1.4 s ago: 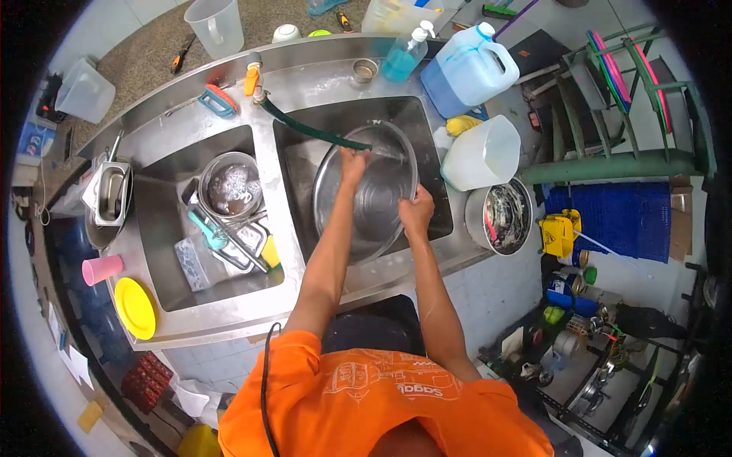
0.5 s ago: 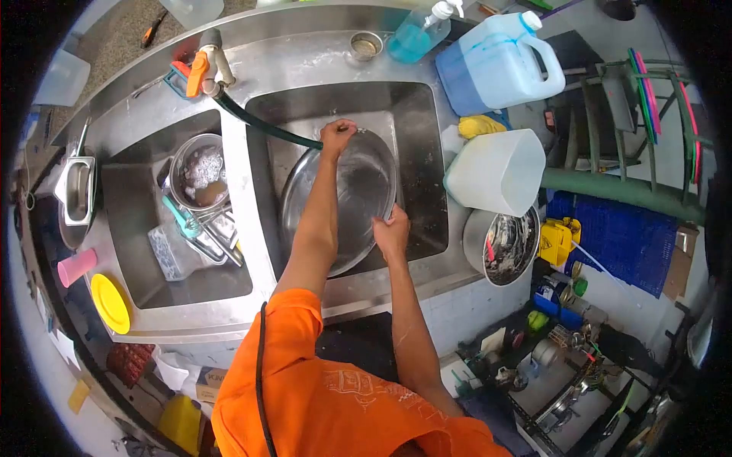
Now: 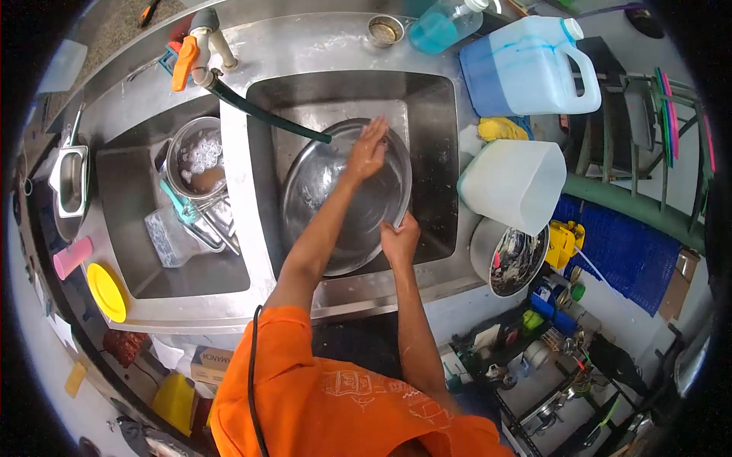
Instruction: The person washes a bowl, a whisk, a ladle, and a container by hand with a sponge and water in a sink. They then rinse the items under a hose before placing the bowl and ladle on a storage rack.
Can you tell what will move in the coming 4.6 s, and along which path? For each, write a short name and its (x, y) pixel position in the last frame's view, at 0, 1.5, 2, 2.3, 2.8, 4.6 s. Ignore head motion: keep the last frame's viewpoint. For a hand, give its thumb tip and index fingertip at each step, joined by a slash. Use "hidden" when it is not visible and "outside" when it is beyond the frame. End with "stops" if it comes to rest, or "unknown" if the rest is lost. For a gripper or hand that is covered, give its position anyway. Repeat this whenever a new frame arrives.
large steel bowl: (347, 197) (329, 230) (397, 331) outside outside (510, 354)
dark green hose: (265, 115) (280, 95) (275, 111) stops
left hand: (380, 139)/(383, 116) (347, 98)/(338, 95) (315, 176)/(301, 167) (299, 259)/(303, 247) (327, 382)/(326, 365) (491, 308)/(491, 308)
right hand: (383, 217)/(389, 206) (365, 223)/(375, 226) (439, 303)/(444, 308) (513, 423)/(504, 438) (474, 415)/(481, 420) (490, 351)/(487, 348)

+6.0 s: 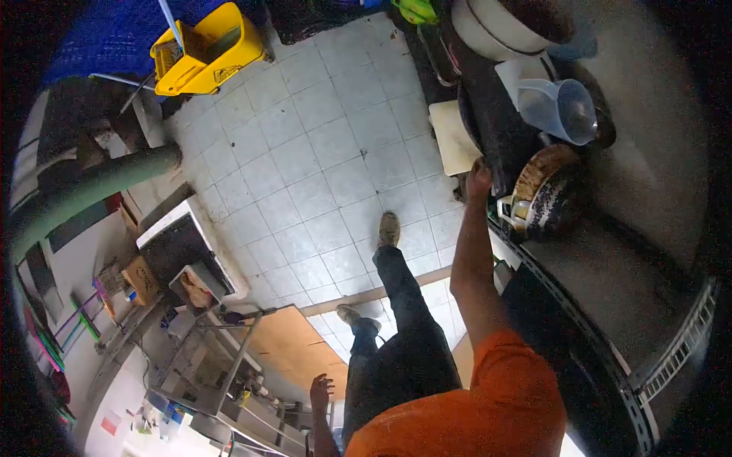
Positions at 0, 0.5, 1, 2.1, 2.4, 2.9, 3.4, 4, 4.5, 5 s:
large steel bowl: (478, 128) hidden hidden (347, 190) (347, 190) (347, 190) (357, 176) (478, 144) (492, 137) hidden
left hand: (323, 379)/(324, 371) outside/(243, 451) outside (291, 456)/(291, 451) (291, 450)/(290, 443) (305, 410)/(304, 407) (307, 374)/(306, 370) (292, 366)/(297, 361) (293, 368)/(298, 365) (298, 371)/(295, 365)
right hand: (476, 162)/(481, 159) (374, 319)/(372, 305) (304, 371)/(311, 367) (338, 424)/(337, 419) (349, 426)/(346, 422) (350, 274)/(353, 269) (376, 220)/(379, 209) (469, 179)/(477, 176) (490, 158)/(492, 152) (400, 227)/(400, 216)

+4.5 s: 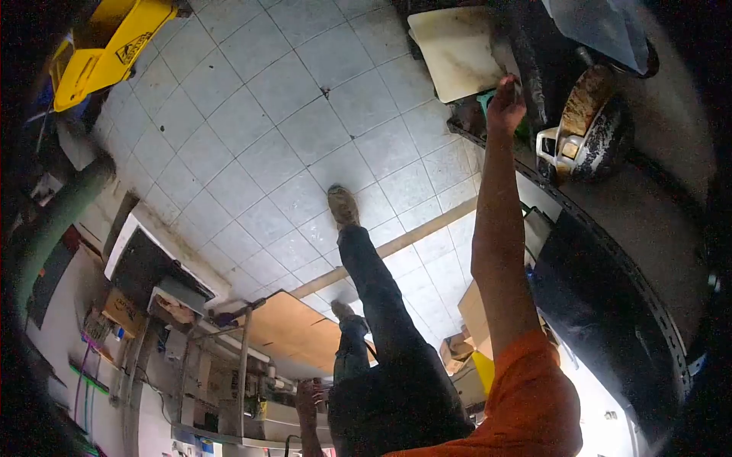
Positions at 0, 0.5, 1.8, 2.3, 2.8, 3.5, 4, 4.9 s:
aluminium pot with burnt bottom: hidden hidden (290, 426) (290, 426) (289, 426) (300, 454) (270, 445) (255, 424)
left hand: (304, 386)/(309, 379) (311, 392)/(305, 384) outside (377, 423)/(379, 419) outside outside/(305, 455) (273, 451)/(269, 449) (262, 427)/(265, 418)
right hand: (513, 80)/(511, 73) (404, 191)/(399, 173) outside/(308, 455) outside/(308, 455) (300, 429)/(298, 426) (286, 456)/(288, 452) (264, 446)/(264, 441) (268, 429)/(265, 427)

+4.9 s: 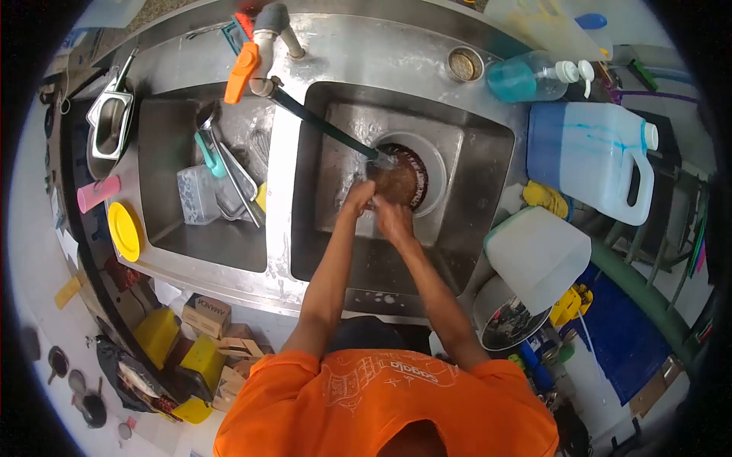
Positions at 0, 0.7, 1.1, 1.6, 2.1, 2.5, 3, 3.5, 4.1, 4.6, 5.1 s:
aluminium pot with burnt bottom: (403, 175) (407, 176) (382, 184) (394, 196) (380, 182) (381, 217) (406, 228) (435, 233) (437, 260) (382, 285) (235, 290)
small white cup: outside outside outside outside outside outside outside (418, 90) (386, 176) (330, 245) (222, 297)
left hand: (379, 174)/(371, 175) (375, 188)/(369, 190) (353, 208)/(348, 206) (371, 204)/(371, 206) (352, 195)/(341, 195) (358, 191)/(359, 187) outside (435, 103)/(411, 60) (393, 178)/(384, 165) (311, 250)/(312, 230) (141, 263)/(138, 269)
right hand: (382, 205)/(381, 191) (369, 171)/(376, 166) (363, 189)/(367, 182) (372, 193)/(380, 189) (365, 211)/(370, 194) (414, 203)/(409, 204) (443, 246)/(434, 257) (463, 260)/(450, 272) (461, 284)/(452, 290) (385, 311)/(398, 300) (249, 346)/(252, 347)

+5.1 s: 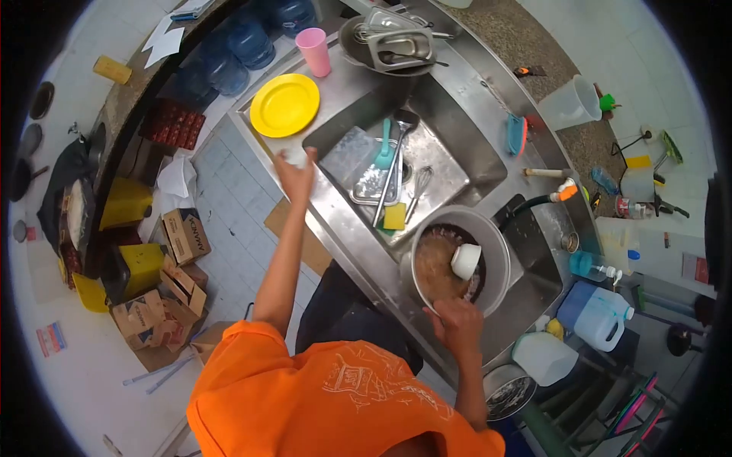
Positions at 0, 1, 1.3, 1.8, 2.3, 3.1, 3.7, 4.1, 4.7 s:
aluminium pot with burnt bottom: (459, 263) (282, 111) stops
long-handled steel spatula: (390, 171) (394, 165) (397, 165) (460, 328) (459, 306) (455, 266) (453, 280) (455, 286) (475, 321)
left hand: (323, 151)/(299, 148) (245, 117)/(243, 122) (249, 115)/(248, 113) (495, 264)/(482, 248) (486, 254)/(483, 253) (474, 264)/(472, 264) (464, 298)/(461, 292) (460, 308)/(470, 290) (480, 326)/(490, 320)
right hand: (431, 308)/(441, 310) (372, 174)/(381, 171) (387, 186)/(395, 186) (460, 371)/(473, 361) (473, 337)/(486, 326) (479, 259)/(477, 254) (487, 254)/(488, 255) (492, 259)/(493, 261) (492, 306)/(487, 298)

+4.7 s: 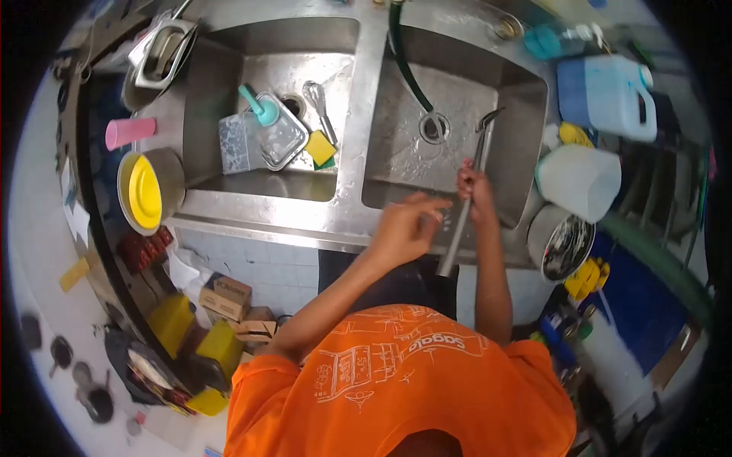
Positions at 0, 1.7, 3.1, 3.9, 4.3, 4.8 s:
long-handled steel spatula: (472, 183) (372, 352) (497, 422) (511, 454) hidden hidden
left hand: (435, 218)/(443, 202) outside (563, 381)/(563, 382) (553, 369)/(555, 367) (544, 358)/(544, 354) (496, 350)/(495, 345)
right hand: (466, 162)/(457, 156) (367, 351)/(364, 357) (492, 416)/(487, 412) outside (509, 448)/(508, 447) (553, 407)/(556, 405)

